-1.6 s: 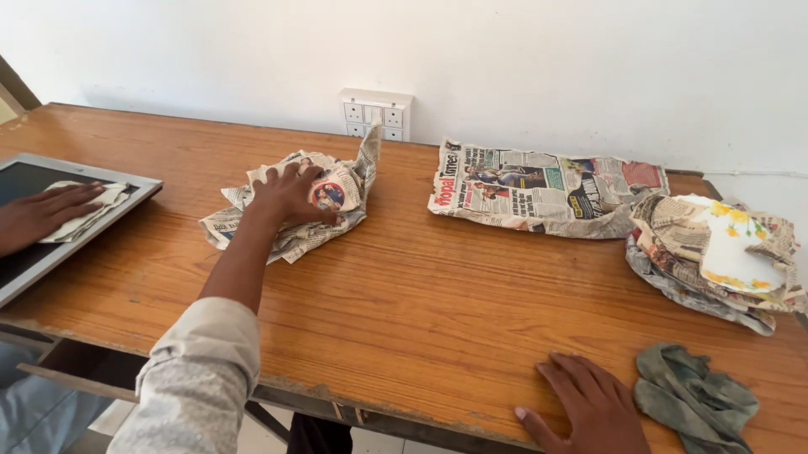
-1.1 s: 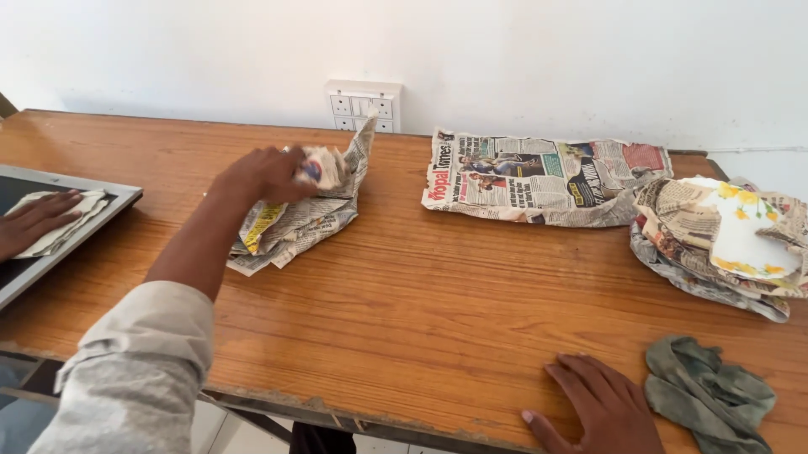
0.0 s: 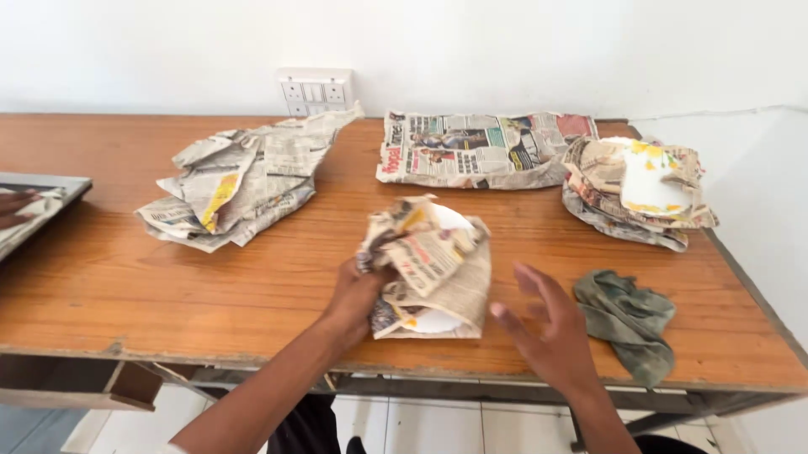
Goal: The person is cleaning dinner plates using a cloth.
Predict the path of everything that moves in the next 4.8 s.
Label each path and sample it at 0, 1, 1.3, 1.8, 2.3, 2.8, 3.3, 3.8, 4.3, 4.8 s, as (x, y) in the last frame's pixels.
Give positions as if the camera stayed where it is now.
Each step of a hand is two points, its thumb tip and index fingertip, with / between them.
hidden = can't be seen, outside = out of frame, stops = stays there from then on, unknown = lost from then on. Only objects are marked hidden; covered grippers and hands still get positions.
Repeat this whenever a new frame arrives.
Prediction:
white plate with yellow flowers: (436, 269) (444, 324) (439, 315) (431, 304) (434, 284) (443, 301) (441, 297) (445, 286) (440, 289) (433, 293)
newspaper sheet with pink picture: (425, 267) (501, 404) (444, 447) (429, 415) (434, 407) stops
gray-green cloth: (626, 320) (626, 320) (657, 308) (592, 205) (396, 235) (452, 242) (463, 282) (426, 283) (417, 252) (454, 264)
left hand: (399, 270)/(407, 256) (431, 349)/(428, 273) (292, 340)/(238, 282) (402, 273)/(364, 237) (374, 288)/(366, 281) (383, 293)/(381, 280) (383, 290)/(382, 275) (385, 286)/(382, 274) (382, 287)/(379, 278) (374, 287)/(374, 272)
right hand: (494, 307)/(518, 264) (567, 314)/(631, 260) (666, 376)/(670, 343) (624, 280)/(615, 246) (397, 293)/(394, 278) (435, 298)/(450, 257) (443, 365)/(456, 312) (403, 375)/(418, 299) (375, 314)/(407, 257) (406, 335)/(447, 273)

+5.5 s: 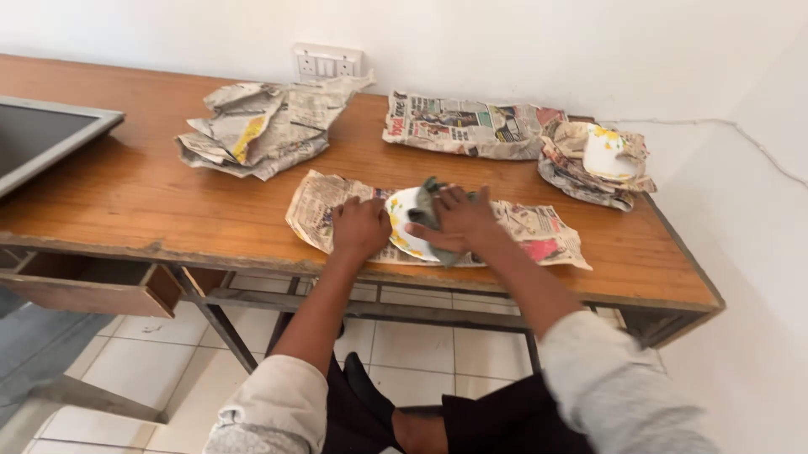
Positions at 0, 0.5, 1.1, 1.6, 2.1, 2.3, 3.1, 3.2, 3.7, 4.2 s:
gray-green cloth: (436, 214) (459, 243) (450, 248) (420, 223) (440, 191) (419, 206) (416, 205) (414, 201) (416, 204) (428, 205)
left hand: (385, 216)/(382, 210) (387, 215)/(389, 206) (388, 214)/(388, 204) (389, 213)/(382, 187) (401, 226)/(378, 188) (405, 230)/(379, 187) (403, 230)/(379, 194) stops
right hand: (408, 237)/(437, 200) (453, 253)/(462, 223) (445, 256)/(427, 240) (418, 231)/(401, 215) (433, 213)/(423, 198) (413, 221)/(397, 209) (406, 230)/(388, 206) stops

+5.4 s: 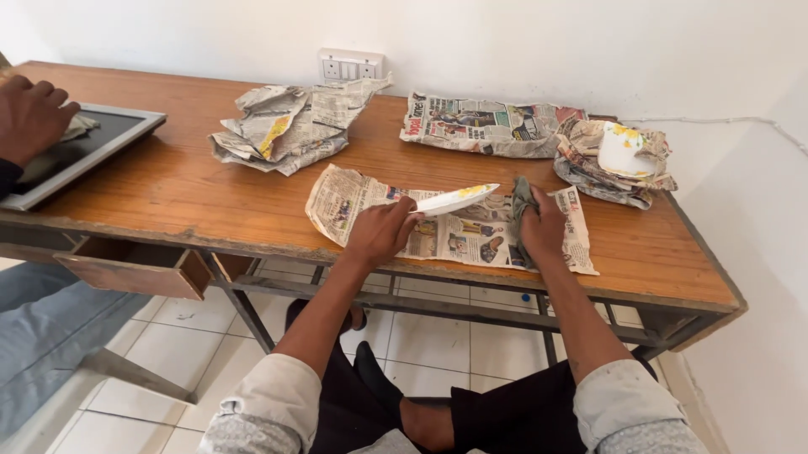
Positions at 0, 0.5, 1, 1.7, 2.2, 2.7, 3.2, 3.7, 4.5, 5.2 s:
white plate with yellow flowers: (453, 201) (452, 183) (438, 195) (436, 192) (433, 200) stops
gray-green cloth: (521, 213) (521, 222) (517, 197) (416, 206) (442, 145) (413, 199) (445, 203) (410, 192) (423, 183) (462, 169)
left hand: (419, 218)/(412, 210) (406, 166)/(414, 175) (394, 167)/(393, 190) (380, 171)/(392, 183) (379, 168)/(395, 201) (363, 169)/(398, 192) (374, 172)/(396, 192) (366, 169)/(395, 193) (376, 172)/(389, 203) (383, 171)/(396, 193)
right hand: (531, 207)/(530, 184) (530, 212)/(528, 188) (526, 207)/(528, 175) (409, 240)/(399, 205) (437, 180)/(426, 154) (399, 236)/(392, 199) (455, 212)/(459, 167) (400, 230)/(393, 197) (403, 234)/(390, 189) (469, 182)/(469, 149)

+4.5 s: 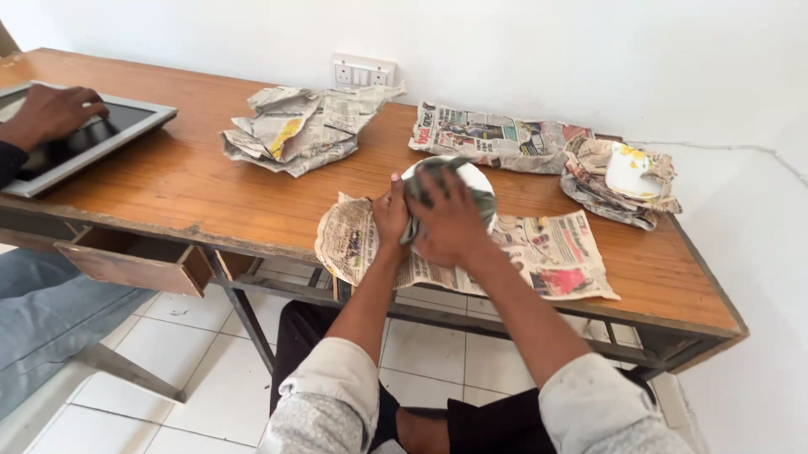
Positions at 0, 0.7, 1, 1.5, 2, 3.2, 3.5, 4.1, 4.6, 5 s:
white plate with yellow flowers: (447, 206) (446, 200) (442, 206) (438, 203) (438, 202) (456, 217) (458, 211) (434, 210) (439, 223) (445, 228)
gray-green cloth: (442, 187) (480, 175) (464, 176) (447, 197) (443, 224) (501, 217) (501, 221) (473, 223) (457, 216) (474, 211)
left hand: (394, 174)/(404, 204) (402, 172)/(413, 194) (403, 175)/(412, 199) (408, 176)/(414, 192) (412, 177)/(412, 192) (431, 194)/(431, 189) (427, 198)/(409, 178) (419, 191)/(417, 187) (422, 201)/(413, 185) (418, 197)/(418, 194)
right hand: (419, 235)/(410, 190) (486, 188)/(488, 157) (452, 193)/(443, 165) (444, 220)/(436, 193) (449, 247)/(435, 222) (497, 222)/(511, 211) (493, 222)/(508, 212) (473, 227)/(475, 212) (462, 230)/(463, 208) (473, 223)/(475, 208)

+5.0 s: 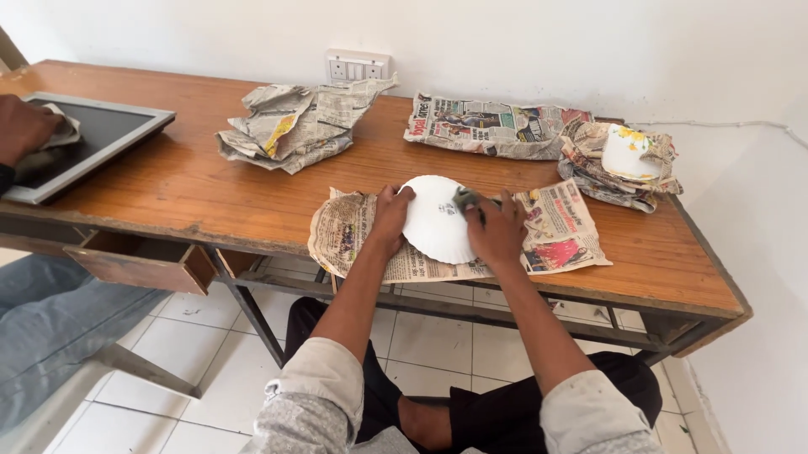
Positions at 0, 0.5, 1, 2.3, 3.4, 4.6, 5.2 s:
gray-green cloth: (468, 202) (463, 201) (454, 206) (446, 207) (430, 235) (443, 215) (461, 205)
right hand: (467, 214)/(469, 198) (463, 217)/(462, 203) (454, 218)/(452, 197) (447, 224)/(441, 201) (437, 242)/(429, 216) (446, 235)/(437, 213) (463, 221)/(461, 203)

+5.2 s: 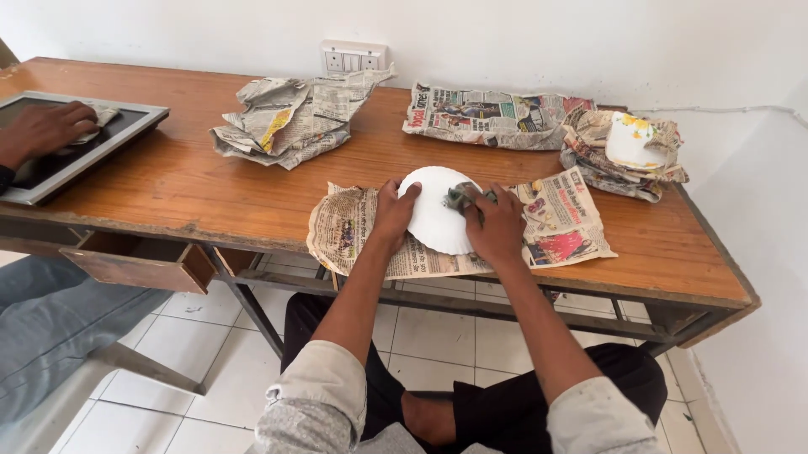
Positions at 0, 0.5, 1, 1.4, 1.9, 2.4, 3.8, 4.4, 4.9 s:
gray-green cloth: (465, 197) (465, 196) (458, 202) (461, 203) (434, 221) (444, 233) (458, 204) stops
left hand: (418, 184)/(414, 181) (417, 184)/(413, 181) (417, 186)/(410, 183) (411, 182)/(420, 183) (410, 185)/(419, 181) (399, 183)/(404, 180) (408, 187)/(413, 175) stops
right hand: (466, 214)/(465, 195) (466, 210)/(466, 193) (462, 213)/(459, 196) (468, 210)/(472, 186) (436, 237)/(425, 205) (444, 250)/(426, 227) (458, 216)/(468, 186) (464, 211)/(473, 188) (456, 214)/(473, 191)

